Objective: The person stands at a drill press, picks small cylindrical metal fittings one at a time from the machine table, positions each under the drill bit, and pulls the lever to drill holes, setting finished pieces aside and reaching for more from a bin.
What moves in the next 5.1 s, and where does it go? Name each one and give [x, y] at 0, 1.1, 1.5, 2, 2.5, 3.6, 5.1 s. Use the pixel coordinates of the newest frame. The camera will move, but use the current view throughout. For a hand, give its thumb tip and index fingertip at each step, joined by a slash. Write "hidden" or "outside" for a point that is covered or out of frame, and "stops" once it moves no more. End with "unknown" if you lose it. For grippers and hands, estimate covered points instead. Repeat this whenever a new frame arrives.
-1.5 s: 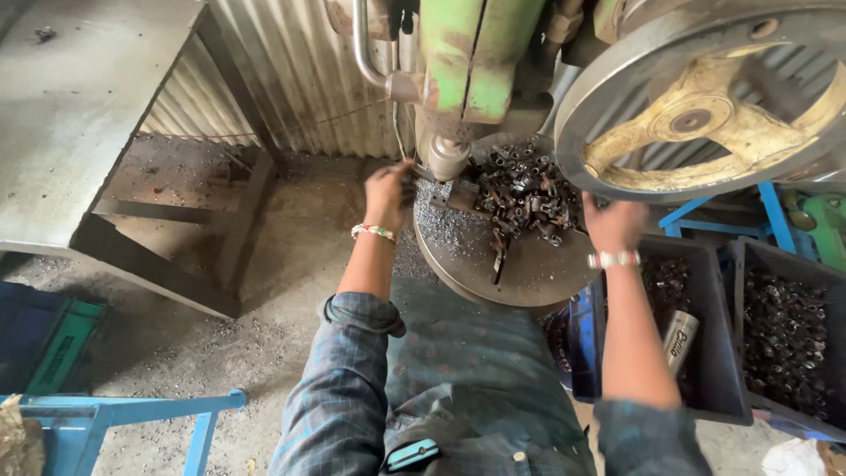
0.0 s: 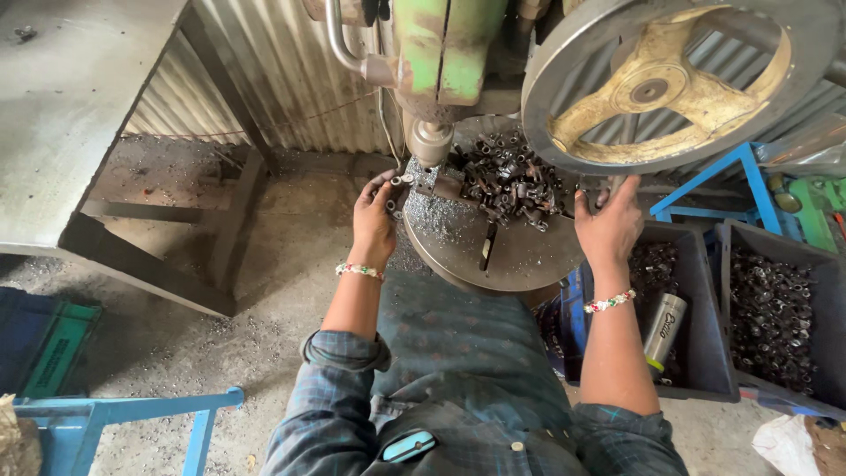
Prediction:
steel drill press feed lever: [624, 139] [636, 155] [694, 222] [631, 146] [626, 138] [620, 151] [622, 133]
small metal fittings: [399, 188] [406, 171] [406, 167] [386, 162] [401, 165] [373, 159] hidden
left hand: [387, 182]/[392, 174] [407, 159]/[413, 158] [407, 157]/[409, 159] [378, 152]/[379, 164] [394, 155]/[388, 169] [353, 153]/[361, 158] [460, 233]/[449, 220]
right hand: [579, 195]/[623, 176] [576, 178]/[623, 152] [583, 95]/[618, 69] [573, 190]/[612, 172] [574, 196]/[613, 181] [567, 168]/[599, 147] [575, 193]/[616, 172]

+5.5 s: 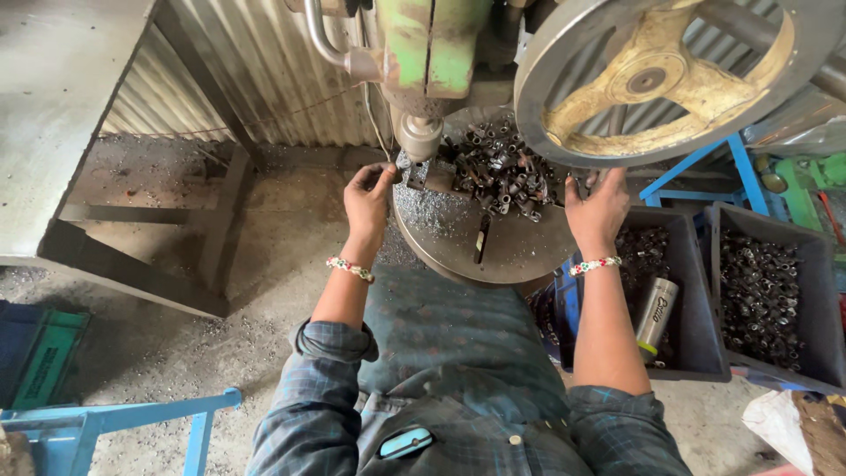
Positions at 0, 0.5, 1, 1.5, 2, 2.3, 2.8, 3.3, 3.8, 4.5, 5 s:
steel drill press feed lever: [616, 126] [620, 136] [673, 216] [613, 129] [611, 132] [774, 212] [686, 214] [615, 137] [608, 123] [614, 123] [616, 135]
small metal fittings: [398, 172] [401, 160] [394, 163] [381, 160] [398, 166] [399, 170] [393, 166] [351, 213] hidden hidden hidden
small metal fittings: hidden hidden hidden hidden hidden hidden hidden hidden hidden [387, 210] [392, 179]
left hand: [390, 167]/[389, 166] [400, 151]/[403, 154] [392, 155]/[392, 161] [368, 151]/[369, 164] [394, 152]/[394, 167] [397, 156]/[399, 166] [398, 148]/[402, 156] [348, 183]/[346, 184] [495, 192]/[490, 192] [401, 194]/[394, 197] [393, 159]/[392, 160]
right hand: [570, 179]/[606, 162] [567, 177]/[593, 167] [558, 82]/[598, 55] [561, 180]/[598, 166] [564, 178]/[597, 168] [556, 142]/[589, 121] [559, 90]/[598, 69] [569, 194]/[609, 179] [566, 189]/[607, 170] stops

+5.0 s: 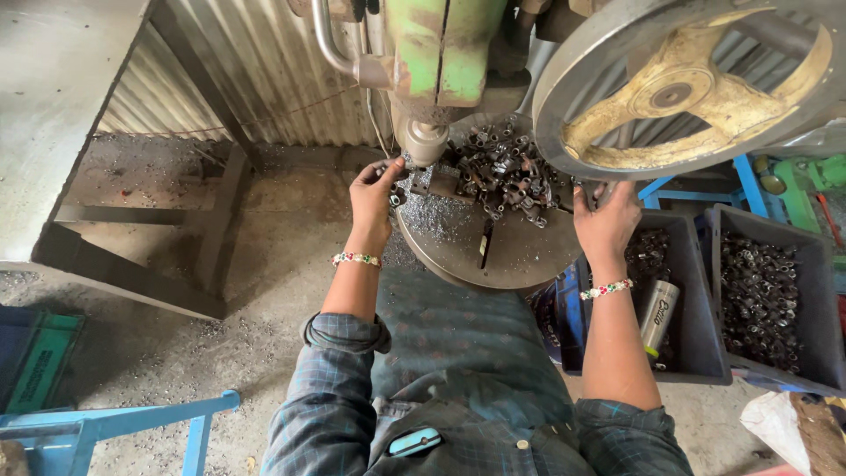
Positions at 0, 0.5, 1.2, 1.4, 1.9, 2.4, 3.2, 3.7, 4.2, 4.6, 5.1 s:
steel drill press feed lever: [624, 139] [624, 151] [742, 234] [619, 139] [619, 128] [620, 140] [701, 210] [632, 144] [627, 136] stops
small metal fittings: [398, 182] [403, 184] [401, 180] [377, 174] [395, 166] [402, 170] [397, 177] [346, 191] [450, 225] [464, 231] [482, 238]
left hand: [399, 163]/[397, 163] [398, 159]/[404, 163] [395, 164]/[397, 166] [370, 159]/[373, 169] [386, 153]/[381, 174] [402, 152]/[402, 170] [405, 146]/[411, 153] [324, 175]/[340, 183] [463, 230]/[456, 219] [525, 257]/[518, 237] [529, 251]/[524, 227]
right hand: [577, 190]/[610, 177] [565, 178]/[600, 152] [561, 117]/[594, 94] [568, 185]/[601, 165] [570, 192]/[612, 177] [570, 187]/[608, 173] [562, 100]/[598, 78] [588, 202]/[618, 202] [583, 192]/[612, 196] stops

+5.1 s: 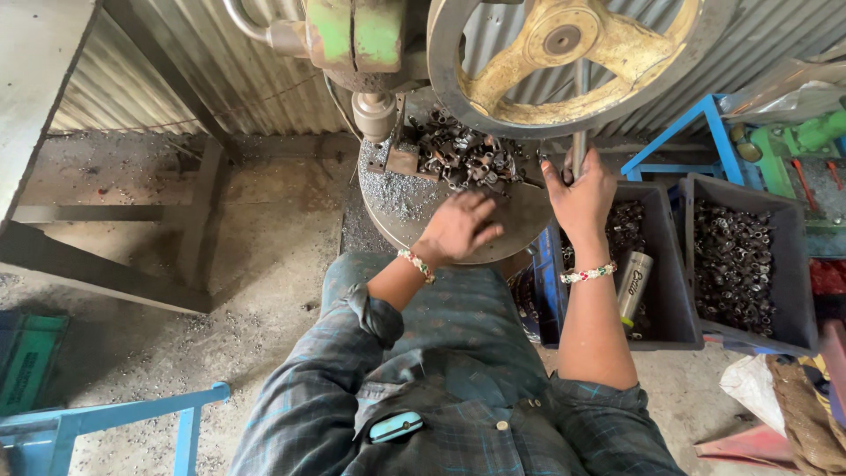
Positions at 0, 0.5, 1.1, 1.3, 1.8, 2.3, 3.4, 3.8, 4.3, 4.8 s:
steel drill press feed lever: [580, 106] [581, 108] [583, 114] [585, 111] [589, 111] [590, 115] [582, 100] [581, 98] [583, 125] [667, 203]
small metal fittings: [447, 216] [465, 223] stops
small metal fittings: hidden hidden [430, 191] [363, 205] [356, 156] [366, 151] [349, 148] [355, 156] stops
left hand: [496, 228]/[491, 204] [467, 184]/[472, 175] [440, 191]/[423, 180] [375, 193]/[366, 189] [351, 159]/[351, 146] [361, 146]/[367, 139] [340, 138]/[343, 151] [348, 135]/[351, 148] [363, 140]/[365, 153] [361, 131]/[369, 137]
right hand: [543, 164]/[570, 166] [544, 164]/[570, 168] [544, 164]/[570, 164] [545, 163]/[572, 165] [549, 164]/[575, 168] [548, 162]/[575, 151] [534, 171]/[572, 155] [534, 168]/[575, 147] [526, 140]/[560, 112] [526, 70]/[566, 42]

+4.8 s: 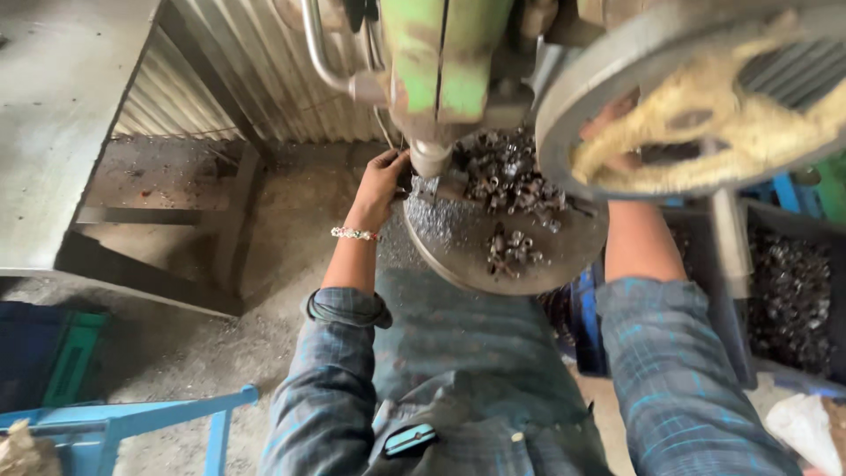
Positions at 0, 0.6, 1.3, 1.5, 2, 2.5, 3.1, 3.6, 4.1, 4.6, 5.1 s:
steel drill press feed lever: [727, 238] [632, 137] [622, 136] [624, 129] [636, 133] [636, 132] [628, 128] [641, 132] [646, 137] [644, 148] [792, 243]
small metal fittings: [404, 177] [463, 239] hidden hidden hidden hidden hidden hidden hidden hidden hidden
small metal fittings: hidden hidden hidden [535, 194] [470, 228] hidden hidden hidden hidden hidden hidden
small metal fittings: hidden hidden hidden hidden hidden hidden hidden [452, 215] [396, 175] [401, 166] [409, 171]
left hand: [407, 151]/[413, 158] [466, 243]/[459, 232] [551, 208]/[552, 198] [547, 213]/[544, 191] [479, 238]/[467, 219] [527, 236]/[532, 218] [572, 186]/[572, 183] [453, 208]/[455, 201] [384, 175]/[385, 168] [401, 168]/[399, 162] [407, 164]/[410, 160]
right hand: [578, 94]/[623, 68] [585, 193]/[633, 173] [580, 196]/[634, 166] [581, 195]/[633, 167] [587, 193]/[633, 173] [587, 191]/[635, 170] [584, 191]/[634, 163] [590, 191]/[635, 171] [594, 192]/[634, 174] [595, 194]/[625, 185] [574, 123]/[611, 102]

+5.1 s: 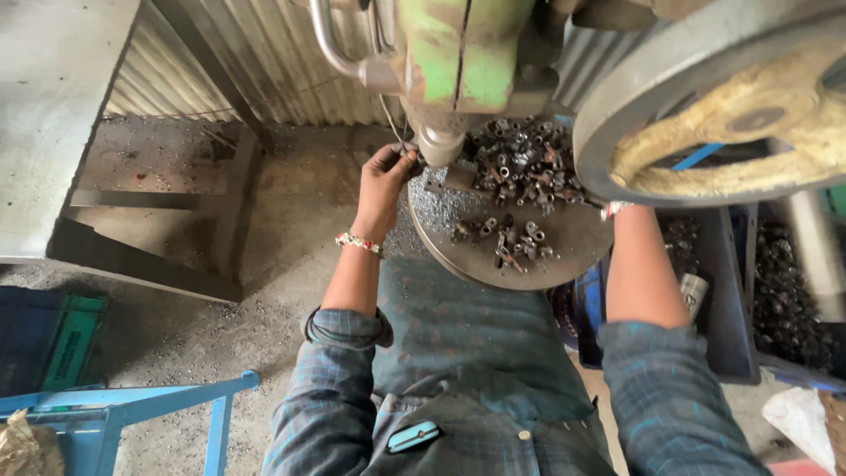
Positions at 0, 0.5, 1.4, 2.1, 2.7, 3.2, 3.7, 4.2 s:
steel drill press feed lever: [813, 245] [653, 141] [650, 138] [755, 222] [656, 134] [644, 142] [644, 138] [650, 133]
small metal fittings: [414, 161] [397, 156] [414, 167] [410, 163] [406, 209] [479, 220] hidden hidden
small metal fittings: hidden hidden hidden hidden hidden hidden [533, 165] [447, 199]
left hand: [411, 155]/[414, 150] [390, 149]/[392, 148] [411, 144]/[413, 160] [407, 134]/[413, 145] [414, 201]/[404, 220] [496, 235]/[487, 226] [530, 194]/[535, 188] [465, 206]/[449, 188]
right hand: [588, 114]/[627, 92] [588, 150]/[642, 125] [589, 188]/[641, 165] [586, 95]/[643, 66] [602, 203]/[658, 180] [599, 204]/[652, 182] [598, 204]/[645, 188] [601, 204]/[645, 193]

